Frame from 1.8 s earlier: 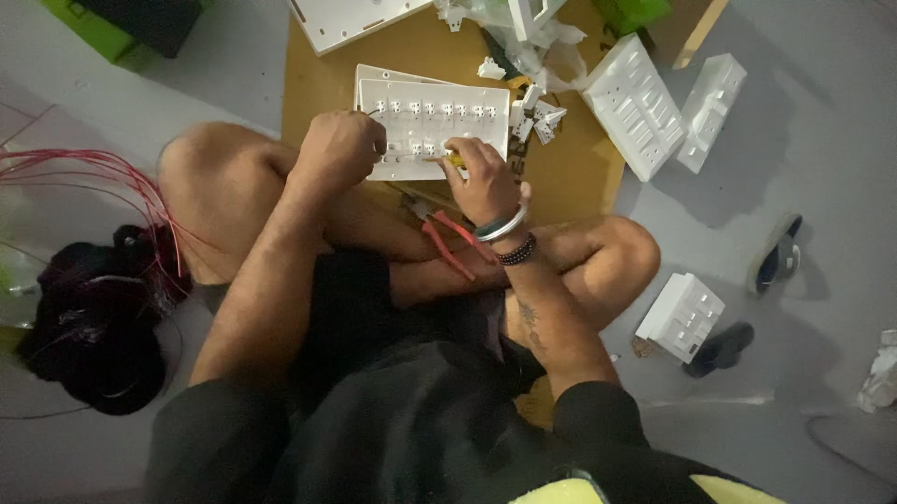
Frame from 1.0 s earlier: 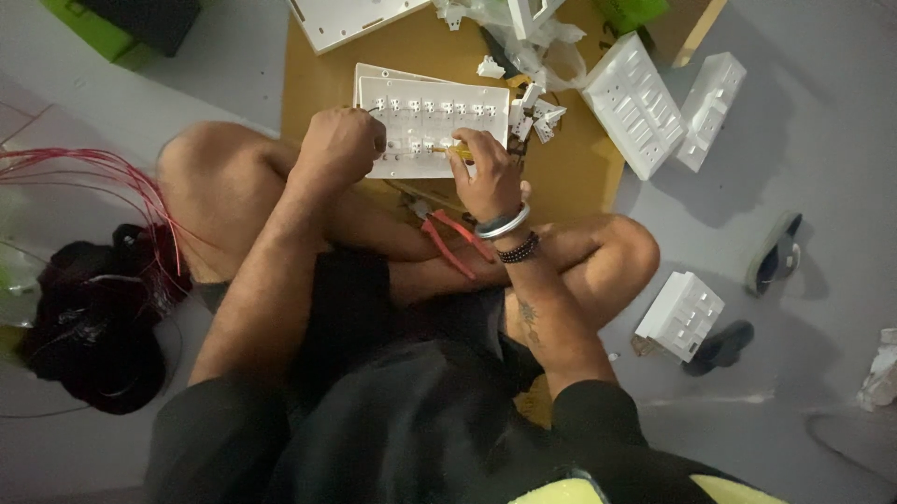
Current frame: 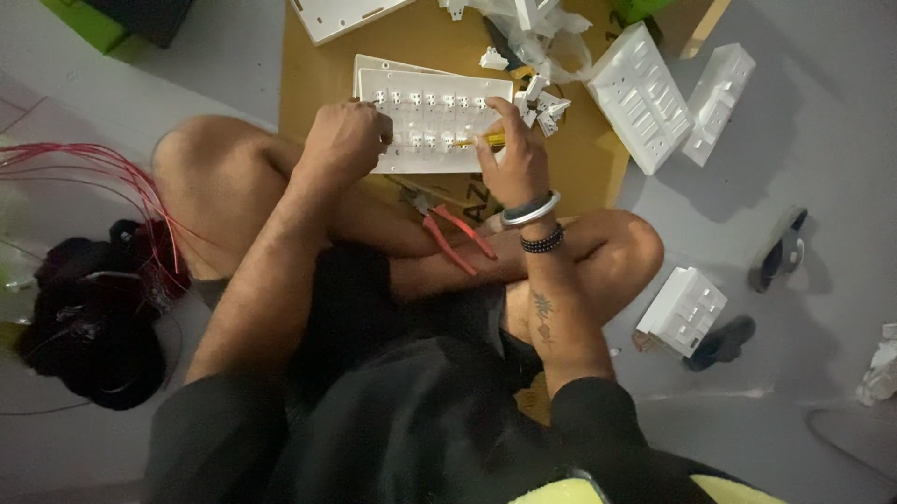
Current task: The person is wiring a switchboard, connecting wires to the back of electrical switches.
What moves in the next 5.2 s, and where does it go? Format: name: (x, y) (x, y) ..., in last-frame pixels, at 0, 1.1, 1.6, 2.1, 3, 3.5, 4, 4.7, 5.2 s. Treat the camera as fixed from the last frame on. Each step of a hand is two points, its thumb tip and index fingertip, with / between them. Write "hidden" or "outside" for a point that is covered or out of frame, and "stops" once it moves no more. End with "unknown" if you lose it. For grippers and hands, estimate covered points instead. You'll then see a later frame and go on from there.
yellow screwdriver: (484, 141) (470, 144) (473, 140) (475, 142) (478, 144) (473, 141) (458, 111) (440, 113) (436, 112)
white switchboard panel with two rows of switches: (435, 122) (431, 121) (432, 121) (430, 121) (426, 122) (426, 114) (420, 82) (434, 91) (428, 91)
left hand: (373, 137)/(384, 139) (370, 136)/(382, 140) (363, 145)/(386, 140) (364, 141)/(385, 140) (369, 140)/(380, 132) (363, 128)/(379, 123) (348, 105)/(367, 96) (366, 107)/(377, 101) (362, 113)/(369, 108)
right hand: (478, 139)/(492, 97) (458, 139)/(466, 112) (466, 141)/(472, 108) (463, 141)/(472, 127) (464, 138)/(475, 124) (462, 135)/(474, 121) (445, 106)/(458, 85) (430, 115)/(434, 106) (442, 111)/(432, 101)

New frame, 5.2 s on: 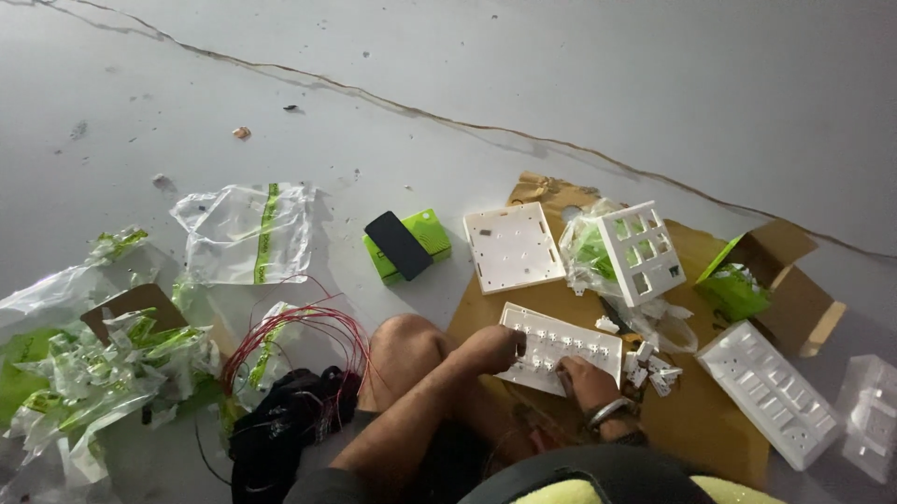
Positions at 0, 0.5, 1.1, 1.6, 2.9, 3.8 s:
yellow screwdriver: (563, 371) (578, 381) (598, 395) (582, 385) (575, 392) (574, 387)
white switchboard panel with two rows of switches: (558, 354) (549, 368) (541, 372) stops
right hand: (567, 370)/(561, 363) (563, 388)/(557, 376) (593, 379)/(599, 368) (574, 381)/(585, 368) (569, 389)/(576, 372) (568, 380)/(578, 364)

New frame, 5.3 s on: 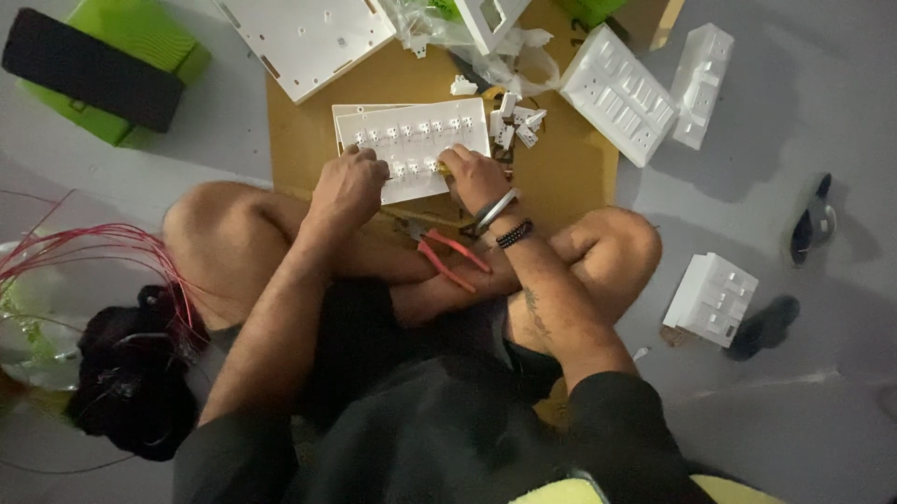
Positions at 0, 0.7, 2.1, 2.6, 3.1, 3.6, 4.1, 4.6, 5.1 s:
yellow screwdriver: (444, 168) (446, 170) (453, 168) (446, 169) (463, 159) (501, 144) (476, 156) (467, 162) (465, 162)
right hand: (457, 164)/(443, 157) (451, 170)/(441, 160) (444, 171)/(446, 161) (451, 173)/(440, 160) (460, 157)/(455, 137) (490, 136)/(511, 112) (466, 161)/(475, 132) (457, 164)/(461, 147) (457, 162)/(460, 145)

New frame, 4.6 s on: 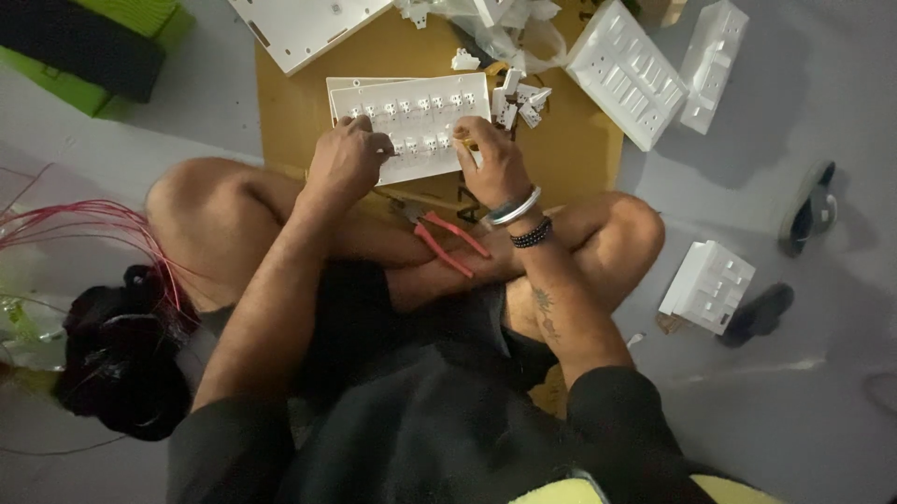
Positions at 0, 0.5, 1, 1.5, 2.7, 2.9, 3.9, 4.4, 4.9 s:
right hand: (455, 143)/(460, 125) (456, 140)/(459, 122) (453, 138)/(468, 109) (455, 140)/(465, 106) (457, 143)/(458, 112) (456, 142)/(464, 117) (453, 141)/(452, 106) (456, 138)/(462, 104) (445, 144)/(450, 106)

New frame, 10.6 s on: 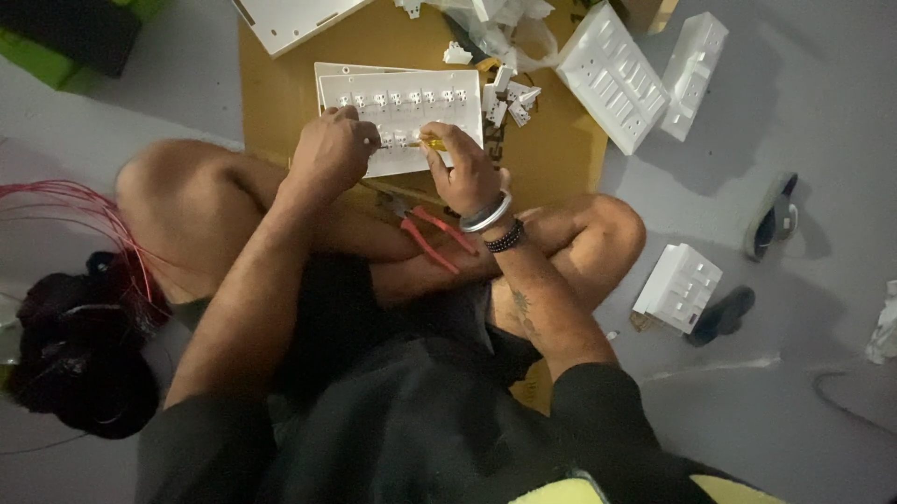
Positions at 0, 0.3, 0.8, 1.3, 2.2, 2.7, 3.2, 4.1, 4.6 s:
yellow screwdriver: (428, 143) (418, 153) (421, 137) (409, 139) stops
right hand: (423, 147)/(426, 126) (419, 157)/(405, 143) (408, 139)/(421, 118) (399, 141)/(402, 113) (406, 143)/(411, 109) (407, 140)/(405, 105) (404, 142)/(409, 109) (406, 139)/(407, 123) (406, 146)/(408, 110)

